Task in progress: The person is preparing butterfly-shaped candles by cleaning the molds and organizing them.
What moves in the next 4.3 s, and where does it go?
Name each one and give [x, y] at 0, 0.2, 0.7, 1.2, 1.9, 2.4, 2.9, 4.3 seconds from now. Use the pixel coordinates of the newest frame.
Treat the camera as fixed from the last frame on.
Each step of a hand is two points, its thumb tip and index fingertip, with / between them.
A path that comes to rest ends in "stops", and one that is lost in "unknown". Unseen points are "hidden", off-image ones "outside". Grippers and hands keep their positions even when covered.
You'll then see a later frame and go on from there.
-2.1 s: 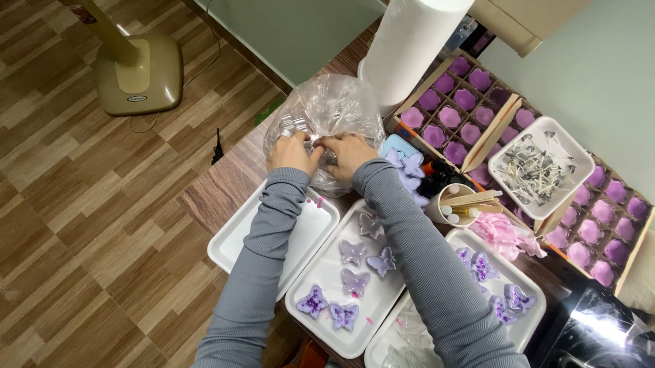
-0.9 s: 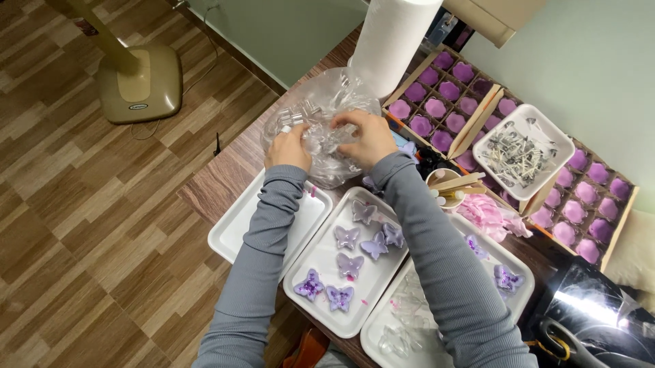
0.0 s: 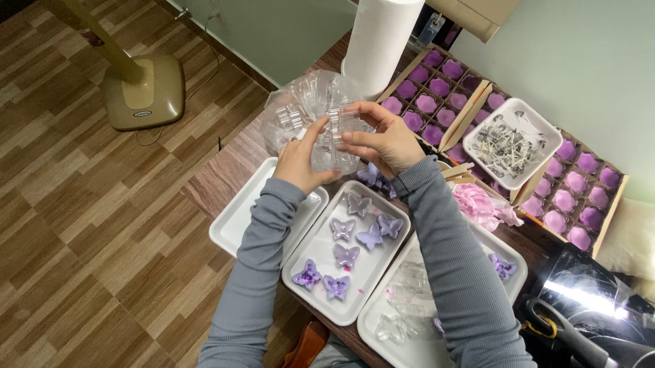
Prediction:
stack of clear plastic butterfly molds: [336, 141] [342, 159] [370, 225] [408, 296] [396, 332] [399, 325] [395, 322] [408, 326]
purple speckled butterfly candle: [438, 325] [438, 325] [438, 325] [438, 325] [438, 325] [438, 325] [438, 325] [457, 311]
left hand: [336, 177]/[324, 117] [344, 203]/[328, 133] [391, 281]/[369, 203] [407, 326]/[412, 271] [390, 321]/[405, 291] [398, 327]/[405, 310] [398, 316]/[409, 299] [421, 327]/[415, 318]
right hand: [348, 136]/[348, 111] [355, 164]/[352, 133] [398, 272]/[386, 232] [446, 360]/[435, 319] outside/[417, 349] [425, 362]/[418, 335] [421, 356]/[413, 325] [467, 324]/[472, 294]

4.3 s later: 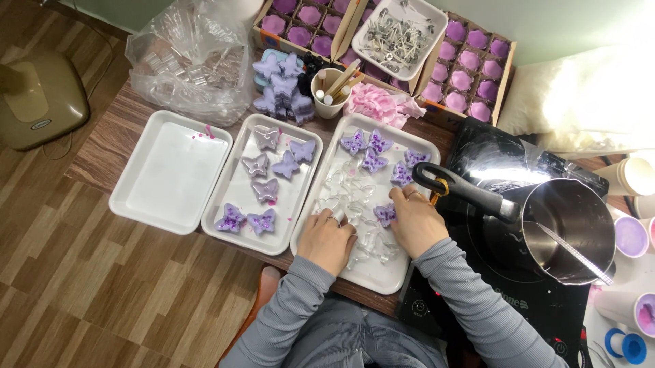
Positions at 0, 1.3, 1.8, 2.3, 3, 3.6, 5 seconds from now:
purple speckled butterfly candle: [385, 214] [388, 140] [395, 138] [394, 141] [390, 136] stops
left hand: [354, 238]/[349, 233] [353, 188]/[347, 158] [361, 167]/[352, 133] [369, 162]/[358, 126] [329, 177]/[324, 145] [226, 118]/[215, 95] [208, 112]/[187, 86]
right hand: [395, 222]/[395, 195] [394, 151]/[396, 136] [406, 153]/[409, 136] [394, 151]/[401, 136] [329, 155]/[327, 129] [236, 101]/[224, 88] [210, 97]/[196, 77]

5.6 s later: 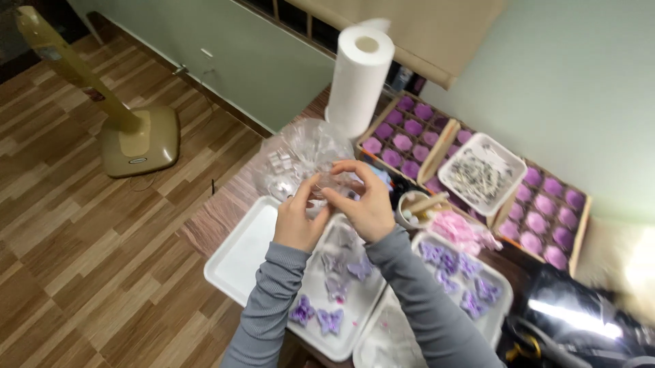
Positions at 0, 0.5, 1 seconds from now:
clear plastic butterfly mold: [320, 190] [386, 288] [438, 319]
clear plastic butterfly mold: [340, 183] [419, 283] [463, 330]
left hand: [334, 207]/[318, 175] [400, 309]/[384, 274] [436, 334]/[445, 305]
right hand: [327, 192]/[334, 172] [421, 295]/[416, 269] [462, 336]/[466, 324]

